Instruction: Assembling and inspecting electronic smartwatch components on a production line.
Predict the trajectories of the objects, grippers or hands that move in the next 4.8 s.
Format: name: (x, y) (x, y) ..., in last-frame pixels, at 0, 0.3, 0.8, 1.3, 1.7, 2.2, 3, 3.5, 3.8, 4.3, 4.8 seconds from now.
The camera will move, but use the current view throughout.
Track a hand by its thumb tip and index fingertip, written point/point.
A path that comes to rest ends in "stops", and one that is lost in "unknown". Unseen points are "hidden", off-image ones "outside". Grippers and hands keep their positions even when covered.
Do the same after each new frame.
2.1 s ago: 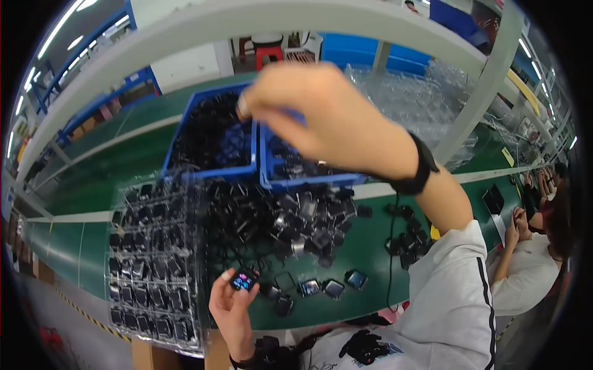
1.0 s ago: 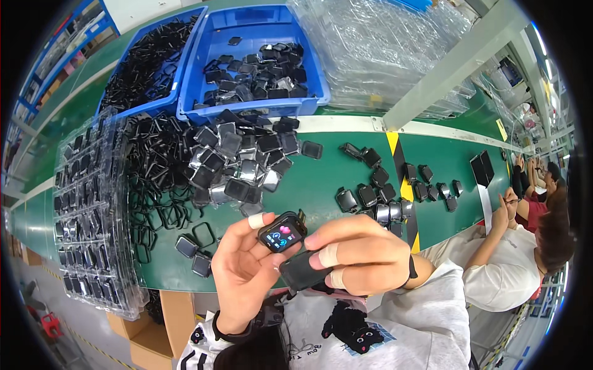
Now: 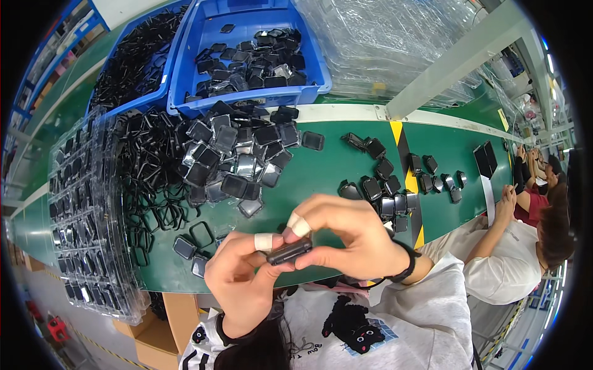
black smartwatch body: (290, 252) (293, 260) (349, 196) (362, 189) (362, 189) (362, 189) hidden hidden hidden hidden hidden
black smartwatch body: hidden hidden (244, 261) (200, 261) (189, 241) (219, 236) (209, 220) (249, 210) (268, 207) (278, 213) (294, 232)
dark watch glass cover: hidden hidden hidden hidden hidden hidden (220, 216) (276, 237) (300, 212) (282, 205) (296, 226)
thin black plastic frame: hidden hidden hidden (193, 202) (190, 235) (212, 232) hidden hidden hidden hidden hidden
left hand: (288, 259)/(273, 238) (291, 257)/(282, 248) (243, 260)/(235, 251) (183, 266)/(191, 245) (169, 249)/(180, 228) (219, 244)/(207, 218) (201, 228)/(194, 202) (243, 222)/(234, 184) (266, 221)/(252, 181) (291, 232)/(275, 185) (298, 231)/(285, 214)
right hand: (299, 263)/(295, 229) (297, 275)/(300, 248) (351, 213)/(341, 177) (219, 229)/(208, 225) (214, 250)/(216, 241) (223, 229)/(209, 217) (243, 229)/(232, 226) (298, 252)/(300, 250) (300, 230)/(306, 211) (290, 209)/(289, 186) (299, 239)/(300, 207)

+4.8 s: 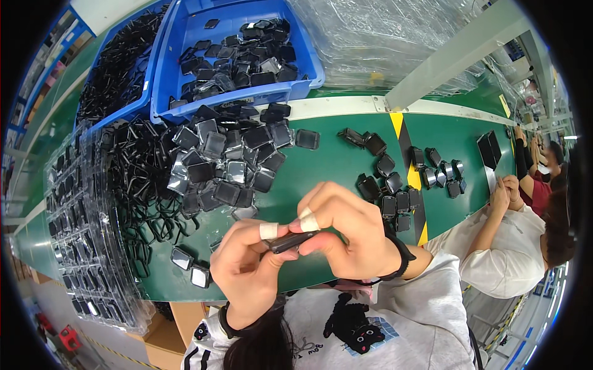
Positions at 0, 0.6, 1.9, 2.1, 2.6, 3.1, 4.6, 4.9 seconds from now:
black smartwatch body: (291, 242) (308, 221) (305, 224) stops
black smartwatch body: hidden hidden (158, 246) (175, 242) (196, 239) (186, 243) (272, 236) (275, 235)
dark watch glass cover: hidden hidden hidden hidden hidden (211, 132) (311, 257) (295, 260)
thin black plastic frame: hidden hidden (187, 216) (186, 236) (205, 236) hidden hidden hidden
left hand: (294, 244)/(279, 228) (304, 220)/(298, 208) (170, 253)/(157, 236) (198, 250)/(182, 222) (218, 247)/(199, 225) (201, 250)/(181, 230) (277, 256)/(249, 221) (283, 262)/(254, 213)
right hand: (295, 252)/(294, 221) (342, 207)/(347, 174) (204, 232)/(204, 223) (208, 250)/(201, 240) (223, 230)/(203, 212) (237, 141)/(210, 137) (328, 259)/(340, 268) (318, 261)/(327, 273)

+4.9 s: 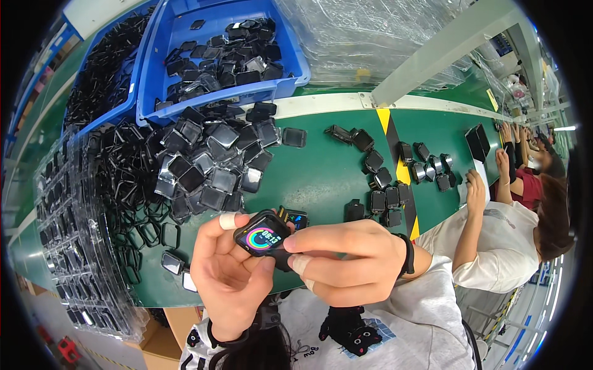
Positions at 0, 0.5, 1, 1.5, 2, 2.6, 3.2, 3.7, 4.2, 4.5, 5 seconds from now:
black smartwatch body: (263, 235) (252, 224) (271, 232) (280, 255) (324, 228) (310, 236) hidden hidden hidden hidden hidden
black smartwatch body: hidden hidden hidden hidden hidden (186, 234) (185, 246) (180, 249) (170, 242) (187, 238) (248, 242)
dark watch glass cover: (285, 260) (279, 262) (275, 228) (280, 253) hidden hidden hidden hidden hidden hidden hidden
dark watch glass cover: hidden hidden hidden hidden hidden hidden hidden hidden (216, 259) (246, 263) (253, 238)
thin black plastic frame: hidden hidden hidden hidden hidden (153, 150) (190, 240) hidden hidden hidden hidden
left hand: (273, 263)/(241, 214) (252, 244)/(233, 203) (285, 254)/(265, 213) (275, 254)/(269, 244) (325, 229)/(324, 213) (187, 242)/(175, 210) (198, 252)/(183, 227) (174, 254)/(173, 236) (167, 253)/(157, 229) (194, 256)/(172, 219) (262, 264)/(235, 218)
right hand: (309, 259)/(318, 271) (304, 264)/(308, 265) (283, 233)/(283, 209) (290, 266)/(293, 241) (359, 149)/(363, 118) (175, 167)/(161, 158) (207, 245)/(198, 241) (204, 215)/(187, 200) (233, 261)/(248, 266) (260, 263)/(277, 276) (264, 247)/(252, 227)

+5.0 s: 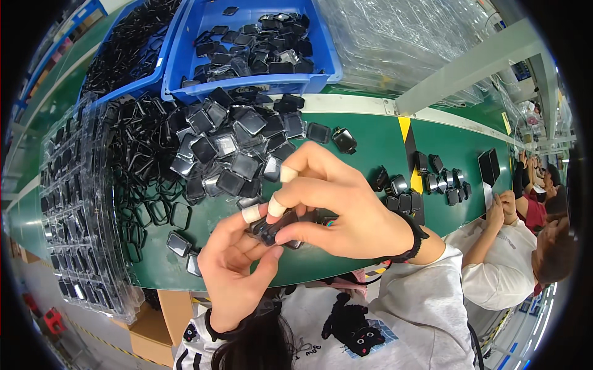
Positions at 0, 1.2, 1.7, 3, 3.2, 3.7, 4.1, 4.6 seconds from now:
black smartwatch body: (270, 228) (317, 220) (310, 225) (341, 198) stops
black smartwatch body: hidden hidden hidden hidden hidden (220, 237) (157, 252) (193, 249)
dark watch glass cover: (275, 225) (323, 217) (318, 222) hidden hidden hidden hidden hidden
thin black plastic frame: hidden hidden hidden hidden hidden hidden (176, 228) (192, 245)
left hand: (277, 254)/(256, 203) (326, 232)/(312, 211) (316, 227)/(303, 211) (305, 230)/(293, 195) (262, 213)/(253, 180) (195, 233)/(220, 202) (150, 262)/(146, 241) (198, 260)/(187, 226)
right hand: (284, 236)/(277, 213) (323, 238)/(326, 212) (331, 224)/(337, 221) (345, 153)/(345, 133) (305, 177)/(299, 159) (235, 255)/(220, 249) (188, 232)/(180, 228) (194, 243)/(183, 229)

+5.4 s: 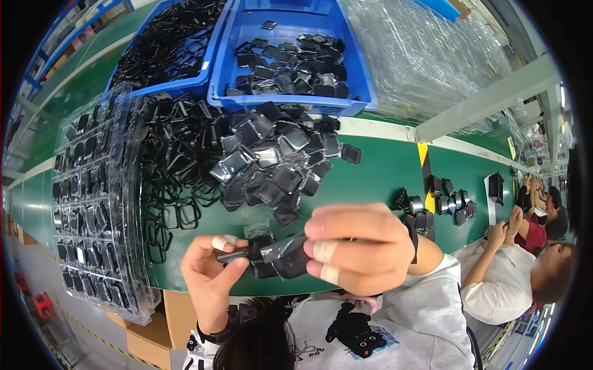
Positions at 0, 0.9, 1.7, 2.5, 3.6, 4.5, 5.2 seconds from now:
black smartwatch body: (235, 255) (275, 242) (300, 223) (306, 233) (323, 262) (320, 266) (344, 274)
dark watch glass cover: (288, 256) (333, 244) (322, 244) (311, 230) (323, 260) (320, 265) (344, 273)
left hand: (246, 260)/(224, 245) (281, 253)/(267, 229) (301, 244)/(292, 204) (311, 248)/(304, 216) (322, 270)/(306, 260) (296, 271)/(309, 258) (333, 286)/(334, 284)
right hand: (308, 254)/(322, 260) (347, 246)/(363, 250) (334, 242)/(337, 230) (317, 234)/(317, 221) (324, 277)/(327, 251) (324, 277)/(328, 245) (351, 271)/(353, 255)

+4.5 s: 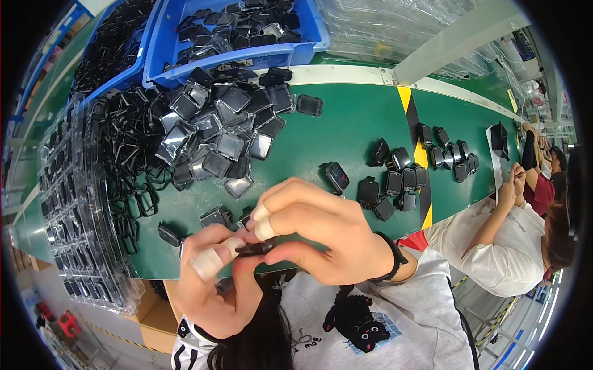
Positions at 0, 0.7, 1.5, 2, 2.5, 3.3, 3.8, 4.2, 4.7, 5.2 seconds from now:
black smartwatch body: (255, 249) (289, 258) (327, 284) (323, 279) (365, 178) hidden hidden hidden hidden hidden
black smartwatch body: hidden hidden hidden hidden (297, 226) (209, 219) (207, 203) (213, 205) (214, 215) (190, 199)
dark watch glass cover: (255, 247) (289, 256) hidden hidden hidden hidden hidden hidden hidden hidden
thin black plastic frame: hidden hidden hidden hidden hidden hidden (249, 91) (214, 209) hidden hidden
left hand: (237, 253)/(222, 243) (289, 269)/(257, 275) (290, 290)/(291, 361) (322, 282)/(310, 305) (289, 223)/(285, 212) (205, 223)/(206, 200) (206, 210)/(206, 185) (222, 216)/(208, 173) (208, 225)/(202, 195) (183, 207)/(176, 182)
right hand: (268, 260)/(256, 223) (303, 252)/(295, 233) (338, 279)/(337, 271) (333, 283)/(331, 264) (365, 192)/(357, 164) (243, 86)/(246, 82) (256, 93)/(250, 79) (225, 202)/(207, 195) (239, 170)/(225, 148) (249, 141)/(224, 116)

